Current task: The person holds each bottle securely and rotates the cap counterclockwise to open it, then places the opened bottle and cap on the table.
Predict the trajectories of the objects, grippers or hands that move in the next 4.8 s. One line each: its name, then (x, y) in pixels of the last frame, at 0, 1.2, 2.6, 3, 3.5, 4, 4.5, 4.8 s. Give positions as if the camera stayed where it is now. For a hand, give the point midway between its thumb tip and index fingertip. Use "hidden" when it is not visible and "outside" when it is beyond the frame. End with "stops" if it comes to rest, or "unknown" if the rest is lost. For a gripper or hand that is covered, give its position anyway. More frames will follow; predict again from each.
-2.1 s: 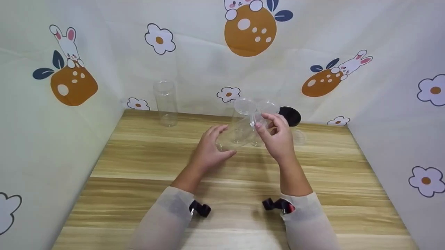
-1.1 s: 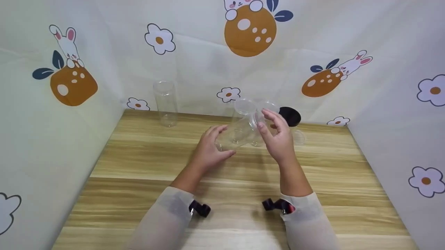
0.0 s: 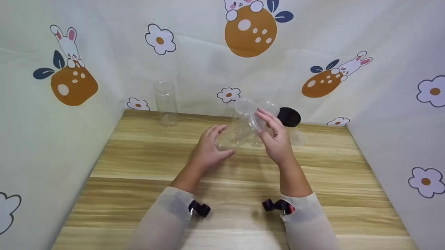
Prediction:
clear plastic bottle: (238, 133) (238, 134) (238, 134) (238, 135) (234, 133) (209, 114) (195, 110) (196, 110)
clear screw cap: (259, 122) (259, 122) (259, 122) (261, 124) (265, 120) (305, 119) (329, 129) (322, 136)
left hand: (229, 141) (229, 141) (230, 141) (230, 142) (228, 140) (206, 126) (193, 121) (192, 120)
right hand: (255, 123) (256, 125) (255, 122) (254, 123) (259, 120) (299, 115) (325, 127) (320, 133)

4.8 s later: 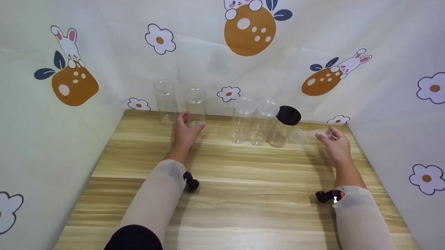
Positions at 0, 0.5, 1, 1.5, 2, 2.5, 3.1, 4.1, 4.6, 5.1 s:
slim clear plastic bottle: (241, 122) (241, 122) (241, 122) (241, 122) (241, 122) (241, 122) (238, 122) (242, 130) (246, 133) (246, 134)
clear screw cap: (245, 106) (245, 106) (245, 106) (245, 106) (245, 106) (245, 106) (241, 107) (260, 116) (266, 122) (267, 122)
left hand: (193, 119) (189, 117) (185, 117) (182, 121) (207, 130) (228, 129) (234, 129) (234, 136) (237, 139) (237, 142)
right hand: (321, 131) (315, 141) (316, 141) (322, 132) (320, 120) (308, 114) (302, 112) (271, 114) (261, 122) (262, 125)

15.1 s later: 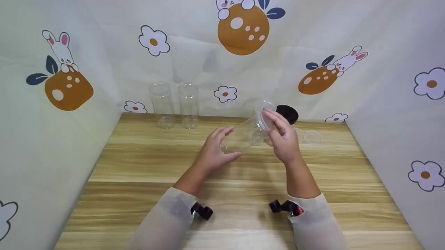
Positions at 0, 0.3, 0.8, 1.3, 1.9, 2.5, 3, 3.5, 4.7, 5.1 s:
slim clear plastic bottle: (243, 135) (244, 135) (243, 135) (243, 135) (243, 135) (243, 135) (244, 135) (242, 134) (217, 115) (218, 113)
clear screw cap: (266, 122) (266, 122) (265, 122) (265, 122) (266, 122) (266, 122) (267, 121) (273, 118) (328, 128) (335, 132)
left hand: (236, 143) (236, 143) (235, 143) (236, 143) (236, 143) (236, 143) (236, 143) (233, 142) (212, 124) (212, 122)
right hand: (263, 123) (264, 120) (261, 122) (265, 122) (260, 122) (259, 122) (262, 122) (269, 119) (328, 129) (336, 133)

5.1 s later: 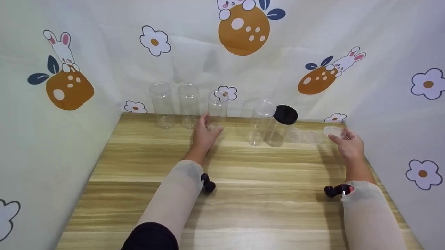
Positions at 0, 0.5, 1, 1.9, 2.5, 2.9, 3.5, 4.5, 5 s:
clear screw cap: (334, 132) (330, 141) (328, 140) hidden hidden (330, 140) stops
clear plastic bottle: (260, 124) (260, 124) (260, 124) (260, 124) (261, 124) (255, 124) (242, 131) (233, 136) (234, 136)
clear screw cap: (265, 108) (265, 108) (265, 108) (265, 108) (266, 109) (260, 110) (256, 117) (252, 127) (253, 125)
left hand: (212, 122) (208, 121) (206, 122) (240, 133) (254, 130) (249, 133) (234, 142) (222, 143) (224, 144)
right hand: (335, 133) (331, 143) (331, 142) (316, 115) (307, 112) (298, 112) (273, 113) (246, 128) (249, 129)

